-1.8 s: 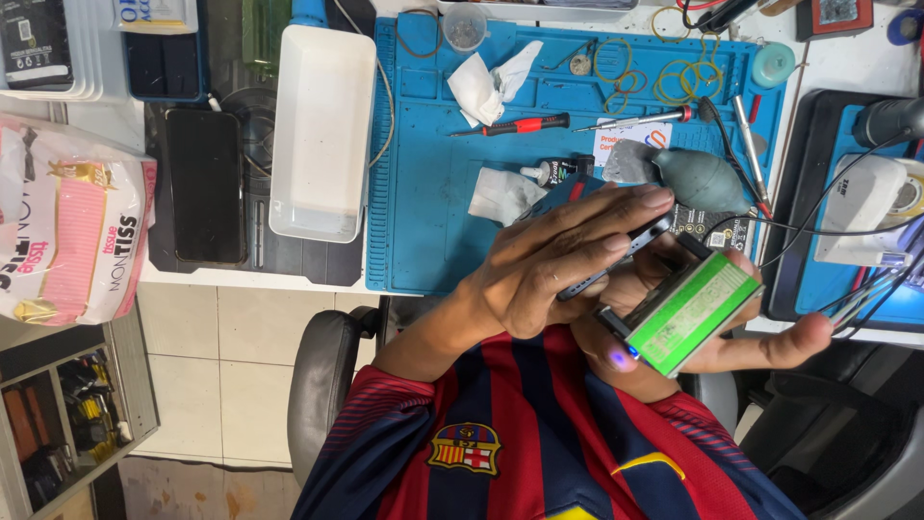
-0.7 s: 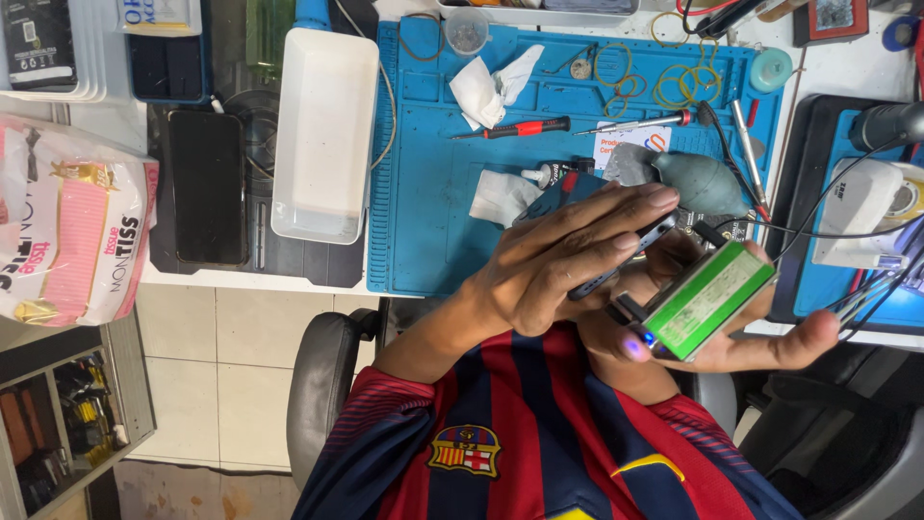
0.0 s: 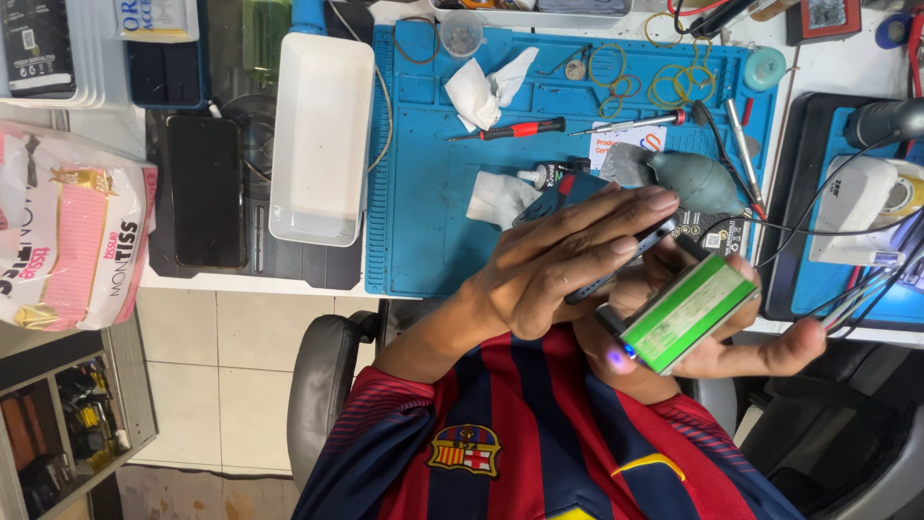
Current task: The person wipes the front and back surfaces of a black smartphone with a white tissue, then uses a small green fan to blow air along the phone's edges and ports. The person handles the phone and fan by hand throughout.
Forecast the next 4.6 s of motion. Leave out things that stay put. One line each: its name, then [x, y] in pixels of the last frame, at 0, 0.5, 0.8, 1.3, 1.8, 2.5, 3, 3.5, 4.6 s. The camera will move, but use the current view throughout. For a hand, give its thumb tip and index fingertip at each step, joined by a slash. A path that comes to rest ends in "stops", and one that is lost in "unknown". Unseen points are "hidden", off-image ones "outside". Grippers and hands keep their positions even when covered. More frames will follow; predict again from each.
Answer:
black smartphone: [598, 235] [599, 237] [598, 236] [597, 239] [597, 240] [595, 240] [544, 203] [561, 228] [585, 242]
small green cooling fan: [681, 308] [690, 304] [688, 308] [670, 322] [677, 324] [672, 328] [822, 230] [756, 221] [827, 376]
left hand: [644, 281]/[633, 231] [643, 279]/[634, 232] [643, 276]/[630, 236] [643, 276]/[631, 238] [644, 275]/[630, 242] [646, 277]/[632, 243] [495, 177]/[515, 146] [512, 127]/[561, 132] [591, 278]/[530, 127]
right hand: [823, 335]/[744, 278] [797, 359]/[763, 296] [806, 344]/[742, 290] [791, 365]/[746, 298] [758, 369]/[755, 307] [761, 370]/[736, 308] [768, 286]/[883, 232] [742, 326]/[875, 186] [847, 461]/[881, 340]

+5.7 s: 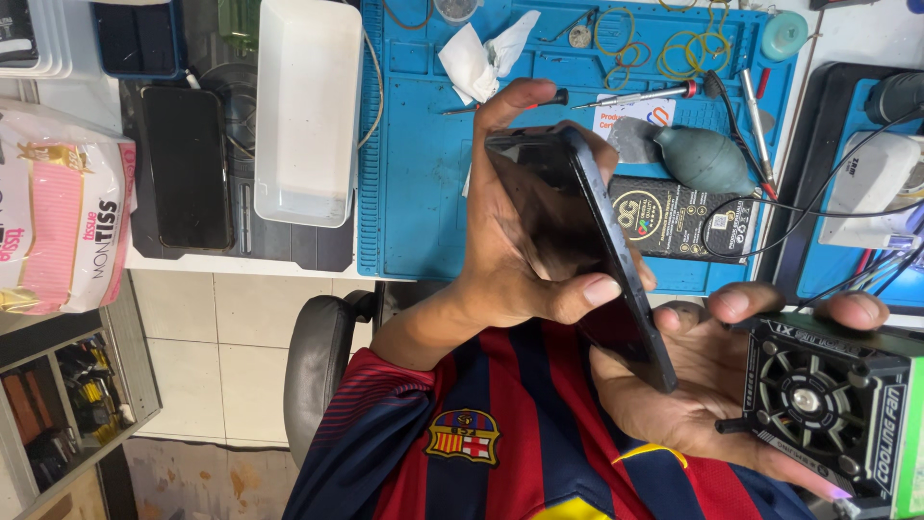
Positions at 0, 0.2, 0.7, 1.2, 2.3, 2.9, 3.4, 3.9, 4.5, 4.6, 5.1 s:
black smartphone: [582, 246] [582, 242] [578, 241] [584, 193] [601, 171] [605, 174] [609, 177] [608, 173] [607, 199] [598, 198] [587, 204]
small green cooling fan: [833, 404] [830, 398] [827, 388] [805, 342] [733, 223] [783, 153] [735, 251] [662, 351] [817, 178] [806, 173] [761, 188]
left hand: [608, 281]/[541, 87] [607, 279]/[533, 98] [617, 280]/[527, 72] [612, 250]/[557, 81] [599, 264]/[569, 93] [594, 259]/[579, 96] [593, 288]/[580, 102] [587, 290]/[574, 96] [587, 295]/[568, 131] [587, 289]/[574, 125] [592, 268]/[602, 188]
right hand: [833, 488]/[896, 355] [834, 479]/[861, 311] [811, 458]/[881, 334] [804, 432]/[846, 274] [678, 362]/[740, 144] [699, 327]/[836, 144] [691, 339]/[857, 177] [662, 401]/[699, 273] [739, 306]/[773, 124] [749, 277]/[760, 110] [728, 330]/[758, 102]

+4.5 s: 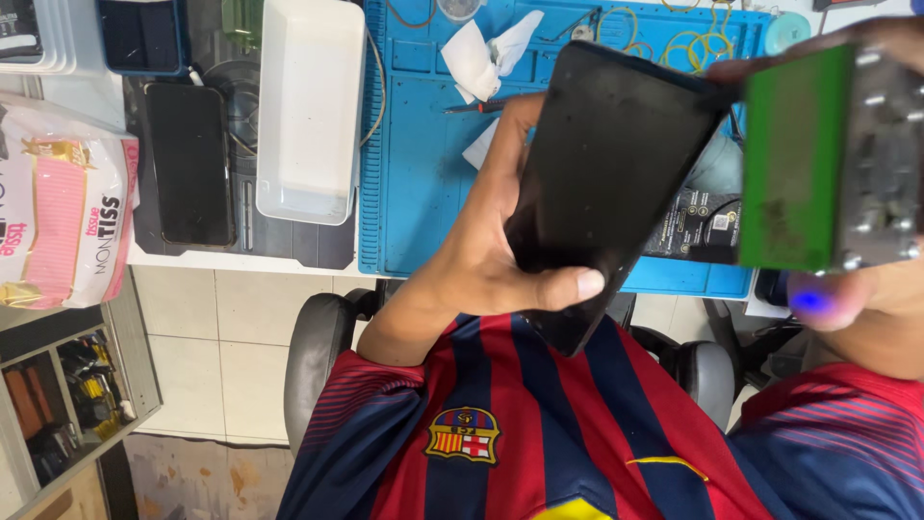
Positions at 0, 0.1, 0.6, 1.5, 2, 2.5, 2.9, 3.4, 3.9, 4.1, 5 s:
black smartphone: [614, 185] [605, 184] [593, 191] [583, 123] [592, 127] [576, 114] [592, 124] [590, 153] [614, 158] [614, 168] [614, 177]
small green cooling fan: [826, 159] [815, 154] [769, 171] [764, 230] [808, 229] [777, 168] [804, 178] [789, 344] [775, 332] [775, 320] [837, 264]
left hand: [593, 282]/[575, 118] [594, 276]/[581, 112] [598, 256]/[608, 176] [583, 239]/[487, 26] [614, 269]/[496, 46] [554, 240]/[509, 52] [606, 272]/[543, 60] [616, 350]/[530, 103] [635, 359]/[573, 133] [638, 361]/[576, 144] [571, 203]/[568, 142]
right hand: [747, 288]/[781, 106] [757, 258]/[768, 94] [736, 313]/[767, 86] [760, 234]/[782, 119] [791, 226]/[777, 129] [877, 228]/[824, 99] [865, 295]/[880, 131] [824, 432]/[767, 237] [830, 440]/outside [849, 438]/outside [865, 361]/[876, 179]

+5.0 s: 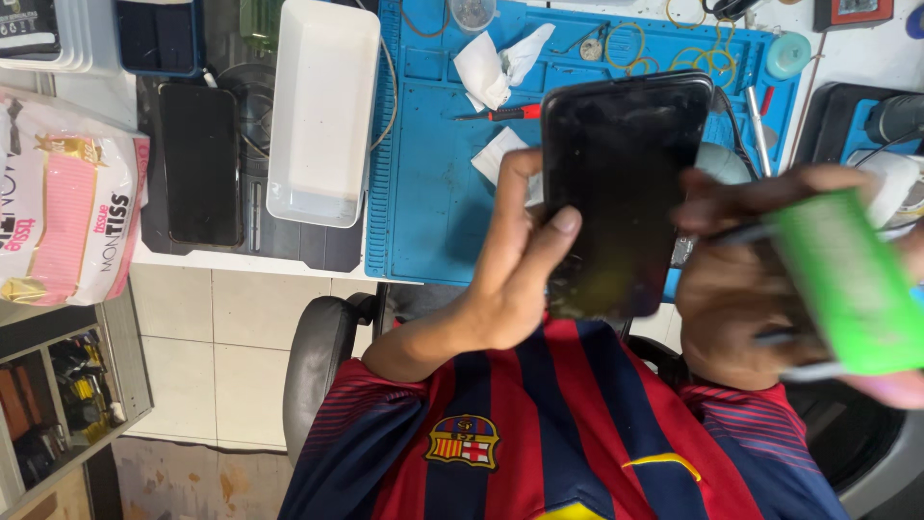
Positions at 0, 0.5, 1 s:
black smartphone: [621, 192] [614, 218] [624, 222]
small green cooling fan: [837, 285] [873, 274] [863, 279]
left hand: [579, 216]/[576, 156] [617, 275]/[628, 162] [623, 286]/[634, 180]
right hand: [863, 379]/[877, 203] [887, 350]/[840, 203] [876, 342]/[825, 205]

